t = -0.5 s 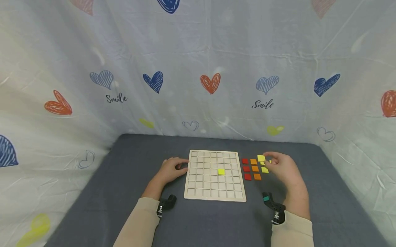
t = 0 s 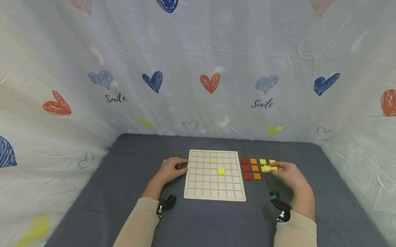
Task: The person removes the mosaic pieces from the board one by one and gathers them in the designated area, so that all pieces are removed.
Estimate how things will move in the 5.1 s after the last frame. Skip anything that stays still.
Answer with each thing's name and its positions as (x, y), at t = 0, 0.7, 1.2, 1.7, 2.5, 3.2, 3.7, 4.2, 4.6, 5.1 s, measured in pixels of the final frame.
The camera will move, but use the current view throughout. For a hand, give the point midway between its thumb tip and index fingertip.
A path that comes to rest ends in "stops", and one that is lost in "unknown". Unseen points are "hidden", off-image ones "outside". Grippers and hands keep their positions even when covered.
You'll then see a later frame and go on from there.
yellow square mosaic tile: (267, 168) (266, 176) stops
yellow square mosaic tile: (221, 172) (221, 172) (221, 172) (221, 172) (221, 172) (221, 172) (221, 171) (223, 167) (230, 162) (243, 160)
right hand: (270, 169) (268, 177) (267, 162) (255, 158) (230, 163) (222, 172) (222, 173) (224, 169) (231, 164) (246, 162)

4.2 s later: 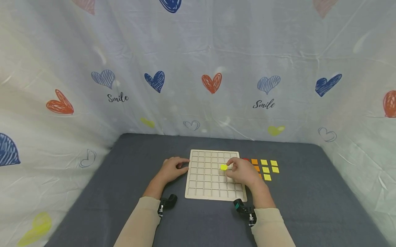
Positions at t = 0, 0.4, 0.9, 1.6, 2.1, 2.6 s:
yellow square mosaic tile: (224, 167) (231, 162) (244, 160) (267, 166) (279, 175) (278, 177)
right hand: (225, 169) (233, 164) (247, 162) (271, 169) (282, 177) (282, 178)

